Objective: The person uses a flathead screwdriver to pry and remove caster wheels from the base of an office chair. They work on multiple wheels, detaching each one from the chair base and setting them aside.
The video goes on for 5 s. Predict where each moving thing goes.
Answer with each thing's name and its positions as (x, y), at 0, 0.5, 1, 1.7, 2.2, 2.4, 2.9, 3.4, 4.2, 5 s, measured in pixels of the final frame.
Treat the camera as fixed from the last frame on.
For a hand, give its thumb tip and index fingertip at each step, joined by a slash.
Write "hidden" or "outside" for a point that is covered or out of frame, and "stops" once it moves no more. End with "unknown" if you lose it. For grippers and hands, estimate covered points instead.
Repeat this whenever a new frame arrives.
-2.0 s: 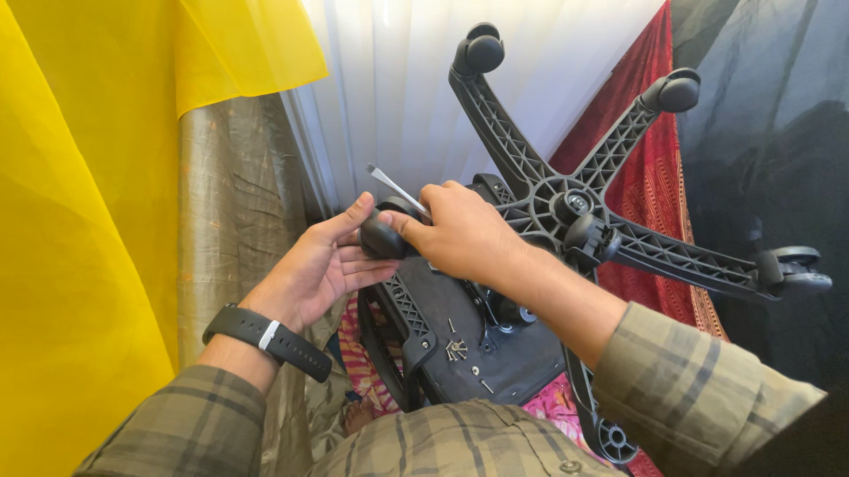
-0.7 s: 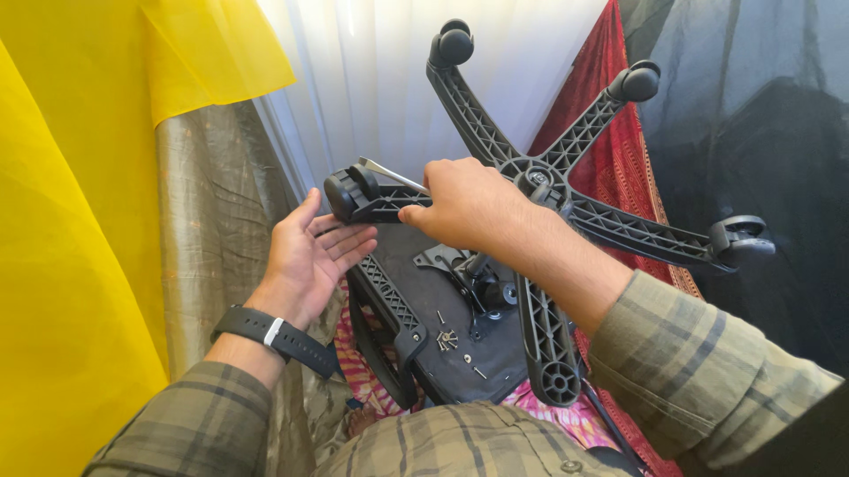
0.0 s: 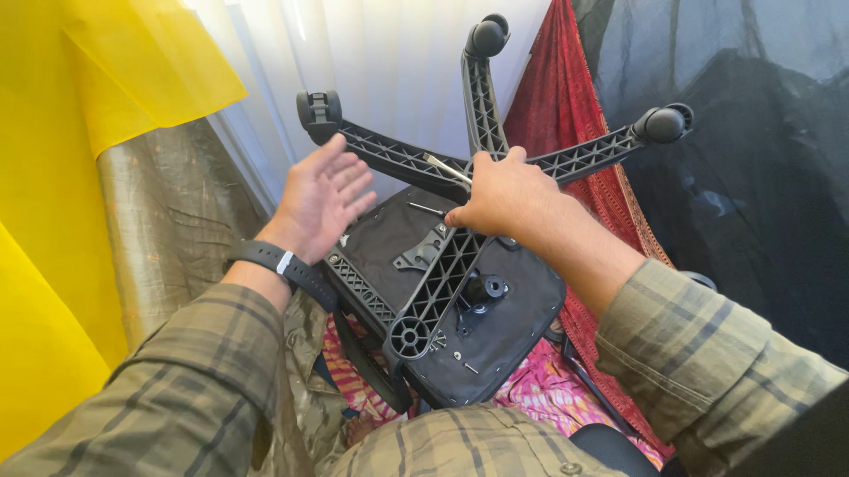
flathead screwdriver with black handle: (467, 182) (476, 183) (449, 154) (382, 198) (396, 207) (374, 218) (367, 242) (368, 227) (409, 211) (412, 228)
black five-legged chair base: (497, 183) (498, 182) (492, 176) (505, 182) (505, 178) (505, 180) (504, 182) (510, 179) (517, 181) (522, 188)
black caster wheel: hidden hidden (453, 171) (355, 207) (362, 213) (349, 224) (343, 230) (348, 220) (355, 234) (365, 244)
left hand: (333, 140)/(357, 158) (425, 298)/(432, 316) (409, 293)/(409, 302) (337, 236)/(350, 239) (323, 236)/(353, 240) (317, 215)/(342, 224) (323, 203)/(345, 227) (328, 218)/(344, 224) (329, 226)/(350, 234) (334, 239)/(357, 246)
right hand: (451, 226)/(487, 169) (469, 223)/(492, 169) (448, 196)/(462, 155) (362, 236)/(341, 188) (379, 243)/(347, 205) (368, 253)/(322, 197) (349, 265)/(340, 198) (328, 253)/(333, 199) (356, 229)/(369, 232) (363, 239)/(376, 252)

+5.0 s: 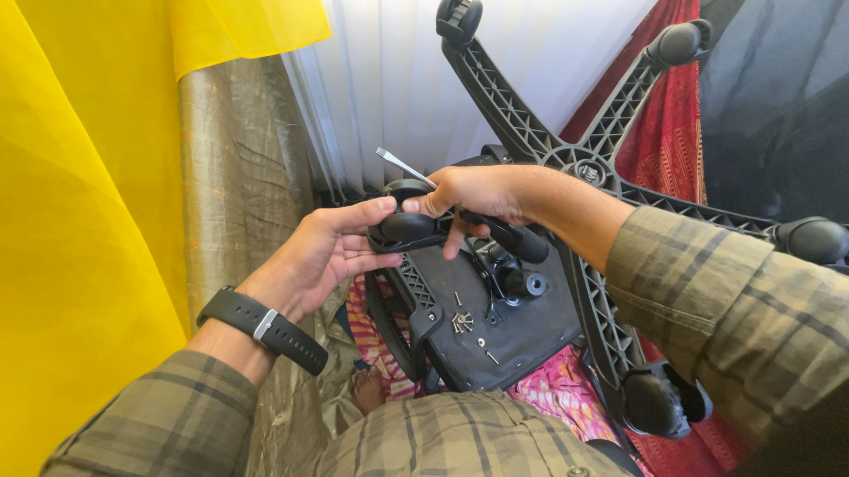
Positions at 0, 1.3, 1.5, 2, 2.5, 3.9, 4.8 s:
flathead screwdriver with black handle: (458, 203) (406, 208) (393, 205) (432, 157) (513, 153) (439, 222) (500, 196)
black five-legged chair base: (581, 175) (570, 169) (571, 167) (573, 163) (553, 162) (564, 156) (570, 167)
black caster wheel: (407, 213) (366, 188) (396, 170) (398, 160) (464, 22) stops
left hand: (381, 200)/(401, 213) (328, 146)/(382, 190) (317, 156)/(384, 207) (350, 128)/(383, 171) (380, 112)/(390, 126) (401, 157)/(407, 192) (385, 195)/(384, 183)
right hand: (408, 206)/(417, 223) (360, 235)/(405, 235) (349, 242)/(373, 203) (401, 184)/(422, 128) (457, 170)/(482, 184) (418, 249)/(432, 236) (479, 204)/(472, 203)

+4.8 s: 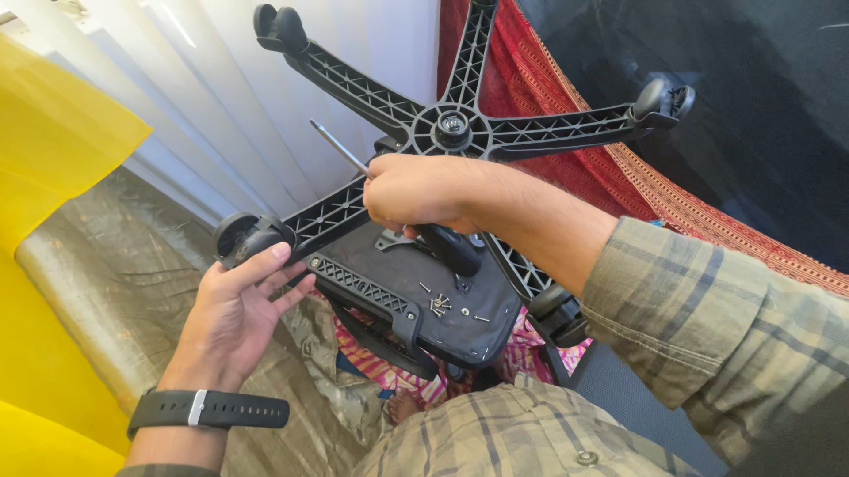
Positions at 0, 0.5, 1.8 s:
flathead screwdriver with black handle: (395, 196) (388, 206) (484, 224)
left hand: (278, 251)/(273, 237) (280, 250)/(275, 240) (330, 250)/(342, 256)
right hand: (377, 215)/(372, 215) (363, 211)/(369, 191) (442, 241)/(478, 250)

